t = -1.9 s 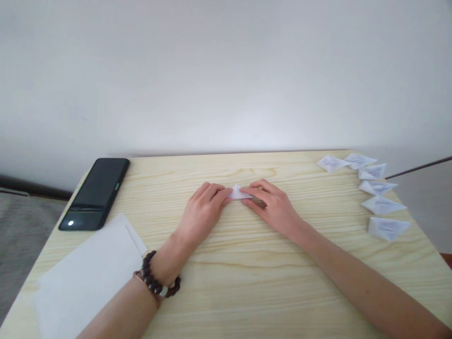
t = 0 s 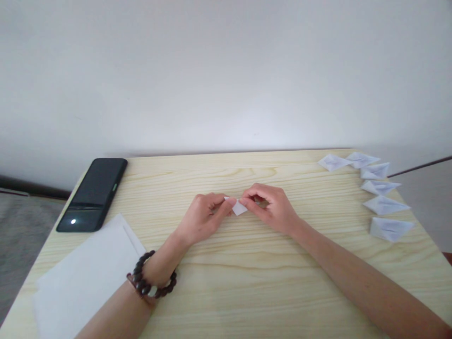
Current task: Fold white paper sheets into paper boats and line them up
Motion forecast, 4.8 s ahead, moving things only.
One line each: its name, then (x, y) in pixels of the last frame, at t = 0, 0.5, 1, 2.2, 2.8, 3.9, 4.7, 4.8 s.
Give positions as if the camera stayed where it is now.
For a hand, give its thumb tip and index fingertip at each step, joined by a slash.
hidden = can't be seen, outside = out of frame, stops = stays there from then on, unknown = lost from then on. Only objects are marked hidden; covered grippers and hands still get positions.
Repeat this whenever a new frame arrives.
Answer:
left hand: (236, 201)/(232, 215) (230, 194)/(231, 208) (227, 191)/(230, 205) (234, 197)/(234, 185) (235, 205)/(240, 183) (237, 203)/(242, 190) (229, 205)/(236, 193) (231, 204)/(234, 187)
right hand: (243, 201)/(244, 205) (243, 199)/(244, 201) (249, 200)/(252, 212) (239, 214)/(247, 215) (239, 212)/(245, 214) (243, 200)/(248, 212) (245, 200)/(244, 198) (246, 202)/(240, 197)

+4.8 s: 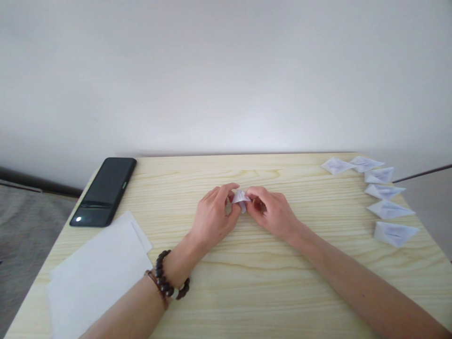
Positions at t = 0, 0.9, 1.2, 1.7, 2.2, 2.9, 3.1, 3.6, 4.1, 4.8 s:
left hand: (235, 204)/(238, 188) (243, 199)/(242, 190) (242, 199)/(243, 198) (239, 198)/(239, 195) (241, 201)/(241, 202) (241, 199)/(241, 202) (241, 200)/(242, 205) (242, 201)/(241, 200) (239, 200)/(234, 212) (245, 215)/(241, 225)
right hand: (249, 202)/(244, 197) (253, 203)/(243, 202) (249, 201)/(250, 198) (239, 210)/(249, 214) (241, 211)/(249, 217) (240, 218)/(254, 225) (242, 214)/(253, 225) (244, 209)/(256, 218) (245, 211)/(248, 219) (246, 210)/(261, 219)

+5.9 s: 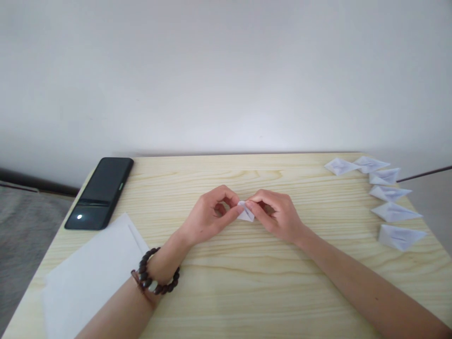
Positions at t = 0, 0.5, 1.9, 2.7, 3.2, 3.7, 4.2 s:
white folded paper boat: (245, 213) (246, 218) (244, 194) (241, 190) (241, 197) stops
left hand: (243, 207)/(238, 209) (246, 214)/(240, 216) (229, 188)/(225, 191) (224, 184)/(218, 188) (236, 204)/(237, 205) (238, 202)/(238, 201) (241, 202)/(235, 200)
right hand: (248, 205)/(250, 213) (244, 213)/(245, 212) (264, 189)/(263, 189) (255, 195)/(259, 194) (249, 205)/(250, 205) (249, 200)/(256, 199) (243, 201)/(246, 202)

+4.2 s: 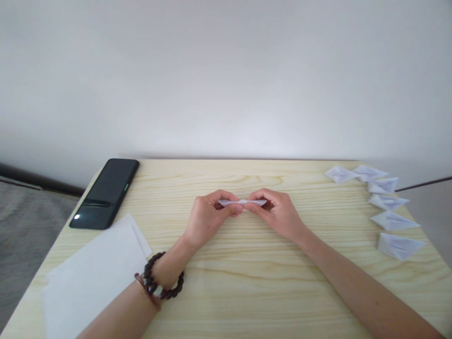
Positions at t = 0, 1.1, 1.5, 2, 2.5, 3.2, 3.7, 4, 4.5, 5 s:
white folded paper boat: (242, 202) (249, 205) (245, 210) (245, 219) (246, 211) (245, 208) (246, 198) (245, 198) (247, 201) (247, 214)
left hand: (244, 206)/(238, 203) (242, 210)/(246, 209) (242, 212)/(246, 212) (244, 216)/(246, 218) (235, 208)/(239, 211) (238, 203)/(240, 212) (234, 198)/(223, 221) (235, 202)/(230, 210) (237, 205)/(241, 201) (242, 216)/(245, 218)
right hand: (245, 205)/(248, 206) (252, 211)/(248, 204) (251, 215)/(245, 216) (252, 216)/(249, 223) (257, 208)/(257, 216) (252, 207)/(258, 220) (258, 197)/(252, 198) (257, 196)/(253, 191) (251, 213)/(245, 202) (250, 217)/(249, 222)

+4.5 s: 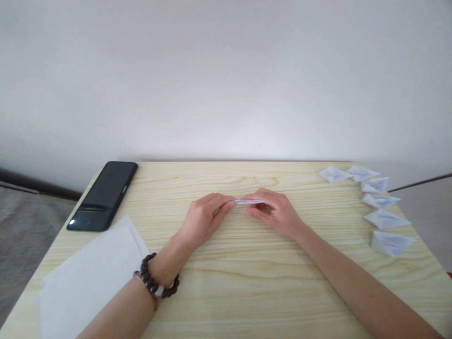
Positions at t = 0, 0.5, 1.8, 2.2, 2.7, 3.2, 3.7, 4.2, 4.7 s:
white folded paper boat: (244, 202) (243, 214) (247, 211) (242, 205) (245, 212) (242, 219) (242, 222) (240, 205) (241, 207)
left hand: (234, 205)/(238, 202) (239, 216)/(242, 218) (242, 217)/(236, 238) (240, 216)/(222, 241) (239, 223)/(227, 248) (240, 217)/(243, 221) (244, 215)/(237, 224) (231, 208)/(233, 210) (235, 212)/(238, 209)
right hand: (247, 213)/(241, 202) (246, 216)/(246, 222) (253, 208)/(269, 227) (259, 195)/(260, 212) (258, 197)/(258, 207) (245, 218)/(253, 223) (249, 212)/(274, 223) (250, 206)/(248, 206) (249, 210)/(246, 213)

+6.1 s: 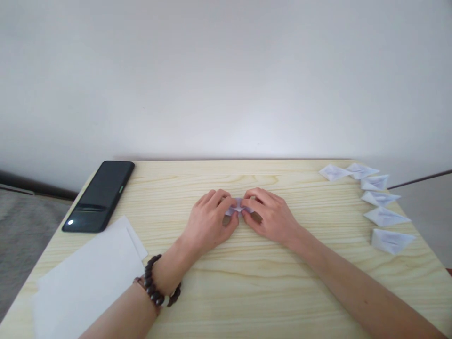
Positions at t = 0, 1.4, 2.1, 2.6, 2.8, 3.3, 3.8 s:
white folded paper boat: (239, 205) (240, 206) (238, 198) (239, 192) (240, 198) (239, 200) (238, 194)
left hand: (235, 212)/(238, 208) (236, 211)/(237, 206) (227, 201)/(227, 195) (224, 199)/(227, 196) (225, 201)/(228, 199) (227, 200)/(228, 200) (229, 201)/(224, 194)
right hand: (245, 211)/(242, 208) (245, 211)/(241, 206) (252, 196)/(254, 197) (258, 193)/(251, 190) (256, 194)/(251, 195) (255, 196)/(249, 196) (258, 192)/(252, 192)

